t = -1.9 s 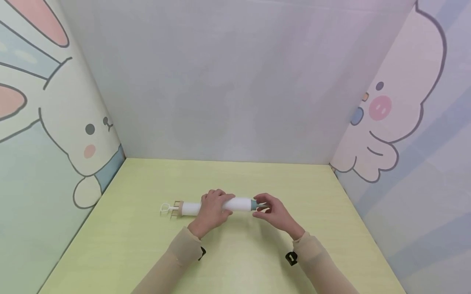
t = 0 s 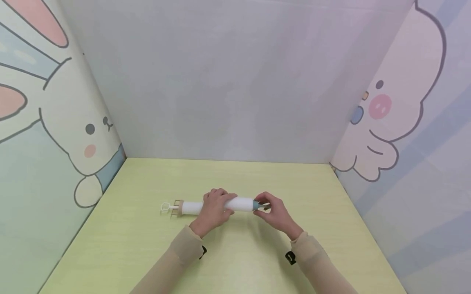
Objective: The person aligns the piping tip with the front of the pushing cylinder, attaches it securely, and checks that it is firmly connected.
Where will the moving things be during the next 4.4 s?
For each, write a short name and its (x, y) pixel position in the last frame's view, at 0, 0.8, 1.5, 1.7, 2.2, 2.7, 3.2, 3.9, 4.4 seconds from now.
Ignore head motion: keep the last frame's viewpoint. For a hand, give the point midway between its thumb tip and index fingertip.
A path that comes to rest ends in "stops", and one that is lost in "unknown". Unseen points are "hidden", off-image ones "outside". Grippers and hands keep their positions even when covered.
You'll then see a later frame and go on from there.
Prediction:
white pushing cylinder with blue plunger end: (238, 204) (239, 203) (240, 204) (242, 203) (248, 202) (254, 202) (258, 204) (260, 207) (260, 208)
blue piping tip: (258, 206) (260, 204) (260, 205) (261, 203) (268, 201) (274, 203) (276, 204) stops
left hand: (235, 207) (236, 206) (237, 206) (238, 205) (244, 204) (251, 203) (255, 206) (258, 210) (259, 209)
right hand: (255, 209) (254, 208) (256, 208) (257, 207) (263, 204) (270, 205) (274, 206) stops

